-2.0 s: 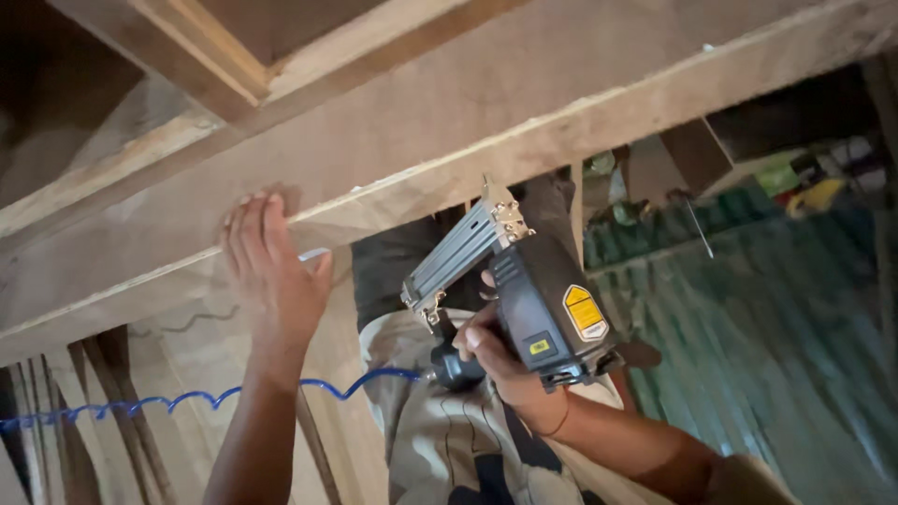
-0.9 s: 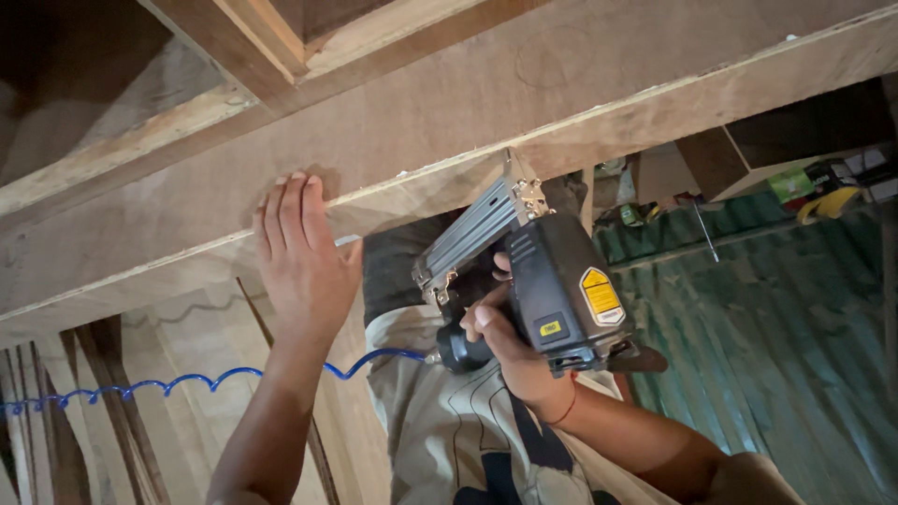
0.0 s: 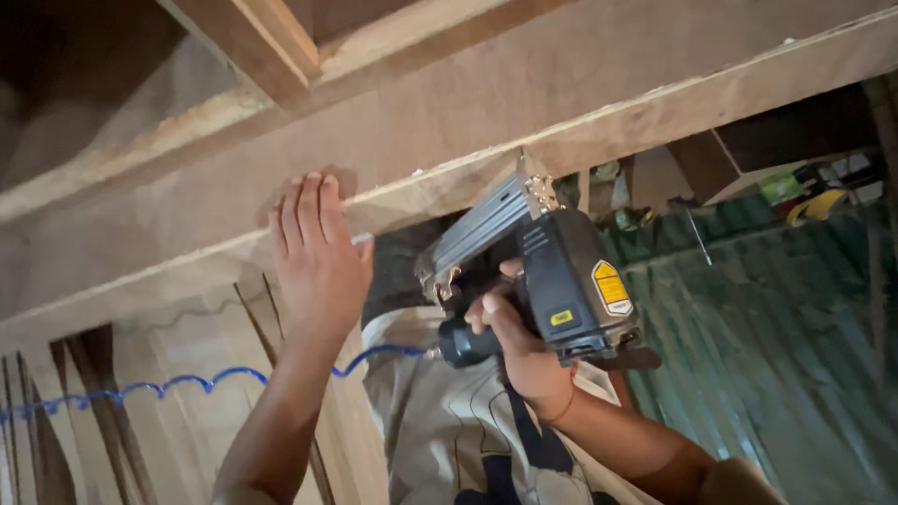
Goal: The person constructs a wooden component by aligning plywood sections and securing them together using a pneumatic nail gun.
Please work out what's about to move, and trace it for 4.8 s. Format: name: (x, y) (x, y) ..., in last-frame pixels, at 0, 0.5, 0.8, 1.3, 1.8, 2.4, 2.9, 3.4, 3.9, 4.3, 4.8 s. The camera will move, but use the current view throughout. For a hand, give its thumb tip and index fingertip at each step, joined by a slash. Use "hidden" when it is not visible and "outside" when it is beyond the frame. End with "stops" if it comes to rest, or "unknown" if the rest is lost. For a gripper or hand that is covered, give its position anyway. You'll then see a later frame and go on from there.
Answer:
black pneumatic nail gun: (550, 262) (520, 279) (480, 284) (465, 284) (461, 287) (469, 301) (401, 306) (390, 303) (383, 308) (390, 302) (404, 316)
left hand: (371, 240)/(330, 175) (350, 255)/(277, 206) (268, 269)/(214, 212) (270, 274)/(219, 218) (269, 276)/(220, 219) (281, 276)/(226, 218) (245, 273)/(192, 226) (246, 281)/(192, 229) (246, 280)/(192, 227) (245, 277)/(192, 225) (238, 280)/(137, 250)
right hand: (492, 302)/(506, 264) (471, 324)/(484, 269) (437, 326)/(445, 273) (413, 328)/(428, 277) (410, 327)/(427, 276) (412, 345)/(430, 293) (355, 348)/(370, 298) (340, 347)/(357, 298) (335, 346)/(352, 298) (343, 341)/(358, 307) (352, 355)/(366, 302)

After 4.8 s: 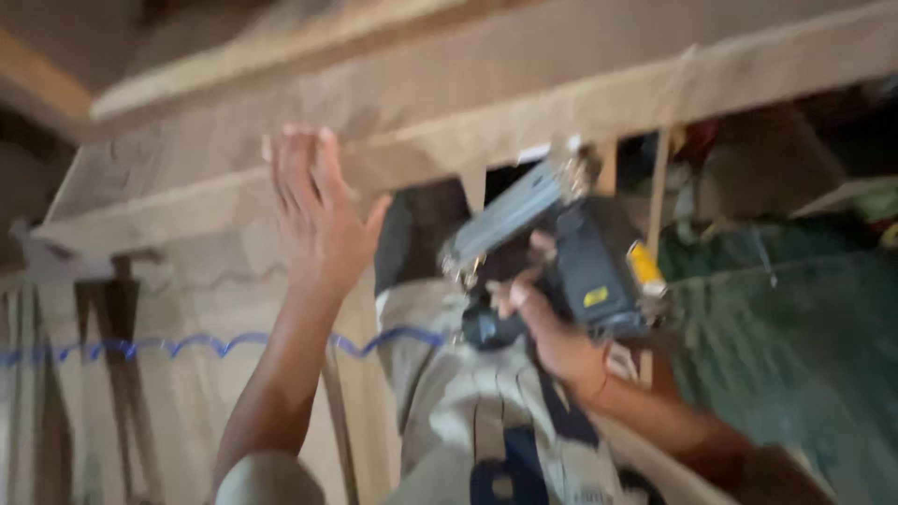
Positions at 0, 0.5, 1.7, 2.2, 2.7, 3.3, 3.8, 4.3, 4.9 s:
black pneumatic nail gun: (582, 248) (484, 259) (457, 251) (434, 272) (390, 276) (376, 267) (374, 267) (361, 284) (319, 284)
left hand: (386, 199)/(324, 132) (263, 227)/(205, 157) (261, 222)/(215, 160) (223, 233)/(136, 179) (208, 236)/(151, 183) (211, 241)/(154, 184) (210, 240)/(155, 185) (214, 239)/(138, 184) (178, 244)/(122, 202)
right hand: (515, 287)/(531, 234) (422, 297)/(445, 248) (402, 283)/(423, 250) (379, 313)/(397, 263) (336, 313)/(354, 268) (321, 305)/(345, 260) (327, 302)/(340, 263) (310, 324)/(335, 272) (272, 324)/(294, 278)

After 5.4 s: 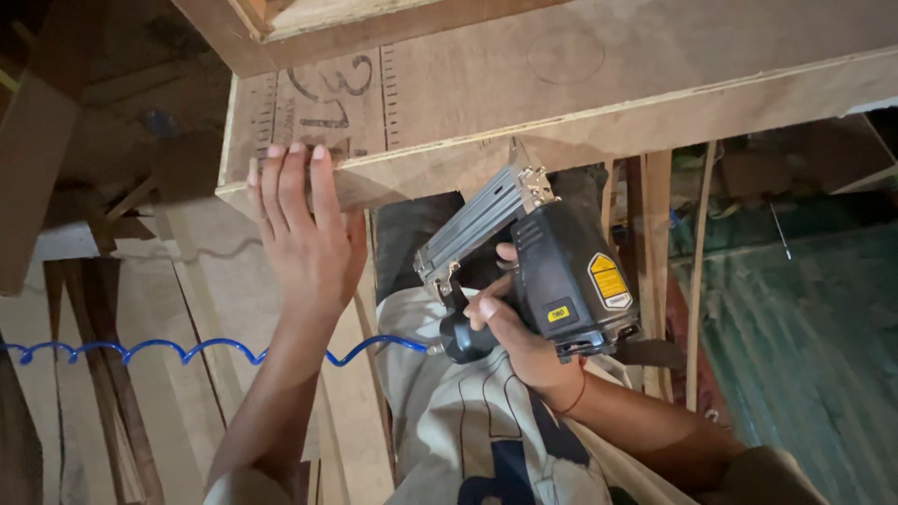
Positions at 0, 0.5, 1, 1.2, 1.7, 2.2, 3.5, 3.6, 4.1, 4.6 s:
black pneumatic nail gun: (547, 255) (538, 253) (542, 249) (568, 283) (549, 273) (459, 289) (440, 284) stops
left hand: (352, 197)/(318, 149) (352, 204)/(316, 150) (355, 212)/(316, 147) (357, 212)/(316, 144) (293, 202)/(216, 162) (240, 170)/(234, 123) (249, 180)/(226, 117) stops
right hand: (488, 301)/(506, 248) (480, 297)/(496, 247) (484, 301)/(504, 252) (503, 323)/(520, 263) (488, 317)/(500, 262) (400, 330)/(414, 281) (380, 324)/(399, 273) (381, 321)/(397, 273) stops

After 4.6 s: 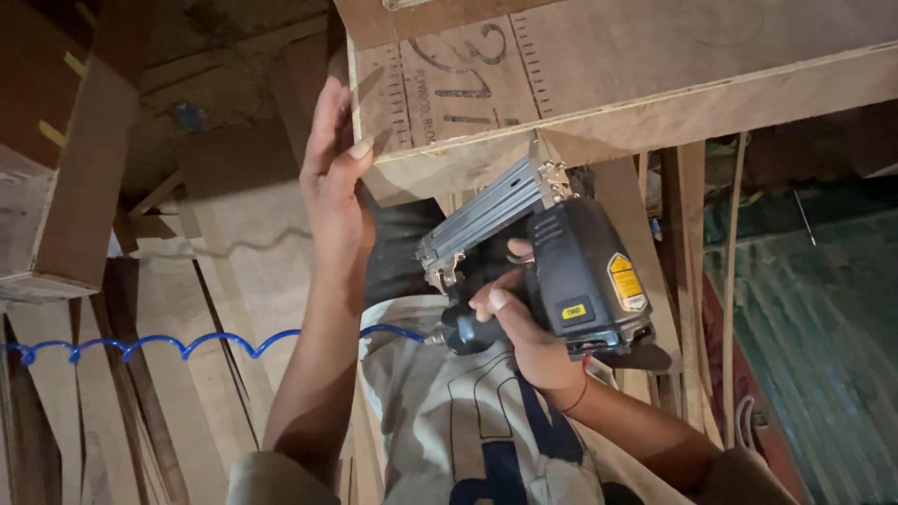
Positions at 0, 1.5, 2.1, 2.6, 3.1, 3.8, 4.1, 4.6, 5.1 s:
black pneumatic nail gun: (563, 254) (564, 245) (511, 261) (469, 269) (512, 287) (489, 279) (480, 279) (466, 273) (455, 271)
left hand: (361, 151)/(335, 88) (367, 144)/(341, 81) (378, 135)/(352, 79) (381, 134)/(363, 81) (402, 169)/(443, 155) (379, 146)/(421, 129) (387, 144)/(426, 134) (392, 140)/(426, 145) (392, 137)/(428, 150)
right hand: (499, 292)/(513, 243) (506, 282)/(524, 247) (457, 306)/(474, 255) (421, 313)/(422, 286) (460, 323)/(462, 288) (434, 320)/(452, 268) (428, 322)/(446, 273) (418, 314)/(415, 286) (403, 310)/(415, 266)

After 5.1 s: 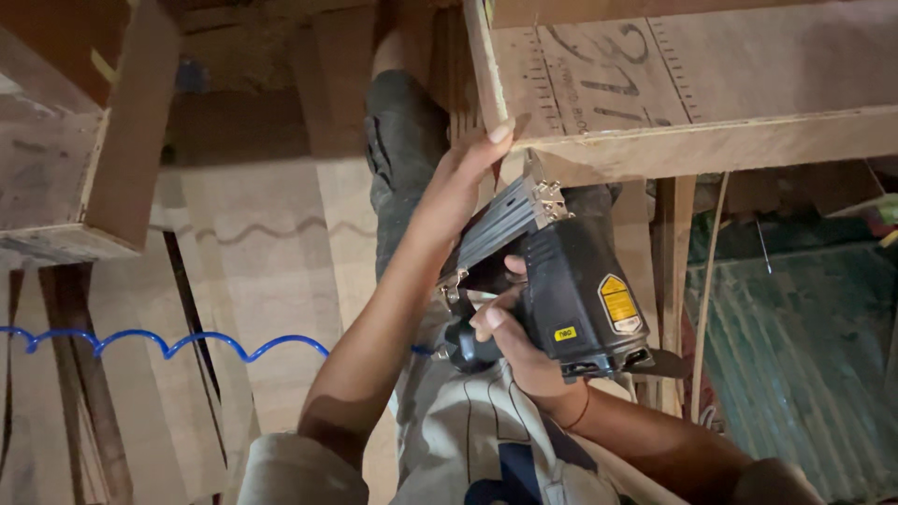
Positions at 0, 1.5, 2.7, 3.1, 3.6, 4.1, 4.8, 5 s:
black pneumatic nail gun: (556, 271) (620, 268) (643, 259) (648, 267) (617, 250) (600, 260) stops
left hand: (508, 129)/(523, 147) (519, 285)/(489, 232) (568, 254)/(557, 232) (554, 255)/(559, 229) (580, 253)/(565, 230) (573, 253)/(557, 234) (554, 254)/(546, 237) (554, 255)/(548, 235)
right hand: (495, 306)/(510, 263) (568, 308)/(585, 257) (580, 309)/(573, 309) (575, 310)/(570, 319) (572, 304)/(567, 317) (554, 311)/(555, 304) (552, 311)/(549, 316) (550, 309)/(546, 317)

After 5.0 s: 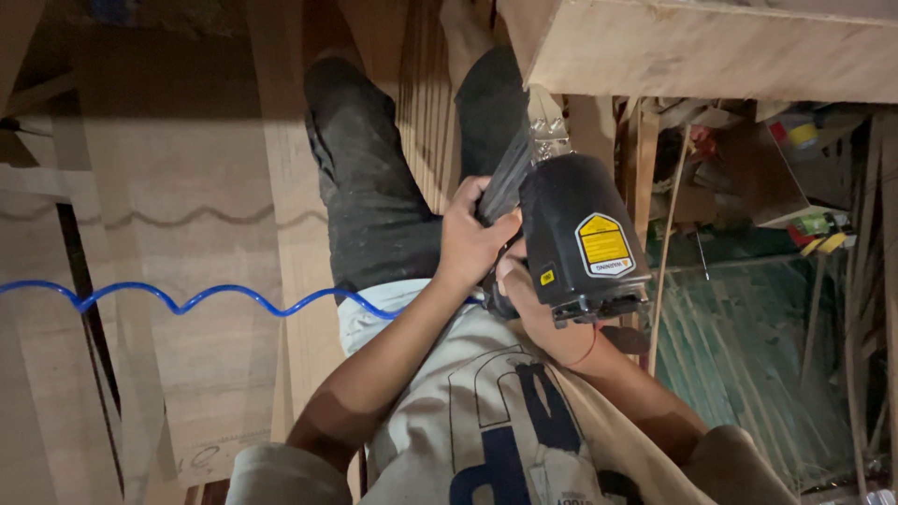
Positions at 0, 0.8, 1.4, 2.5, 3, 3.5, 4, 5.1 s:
black pneumatic nail gun: (563, 216) (570, 207) (595, 210) (607, 196) (595, 212) (589, 211) (623, 228) (631, 175)
left hand: (514, 213)/(507, 193) (522, 211)/(485, 160) (530, 211)/(511, 185) (537, 199)/(514, 169) (522, 211)/(502, 188) (520, 208)/(500, 182) (537, 216)/(512, 188) (536, 178)/(511, 148)
right hand: (509, 268)/(505, 275) (510, 262)/(507, 269) (526, 264)/(525, 280) (537, 252)/(532, 262) (526, 262)/(523, 275) (522, 257)/(520, 268) (549, 268)/(561, 219) (542, 230)/(567, 165)

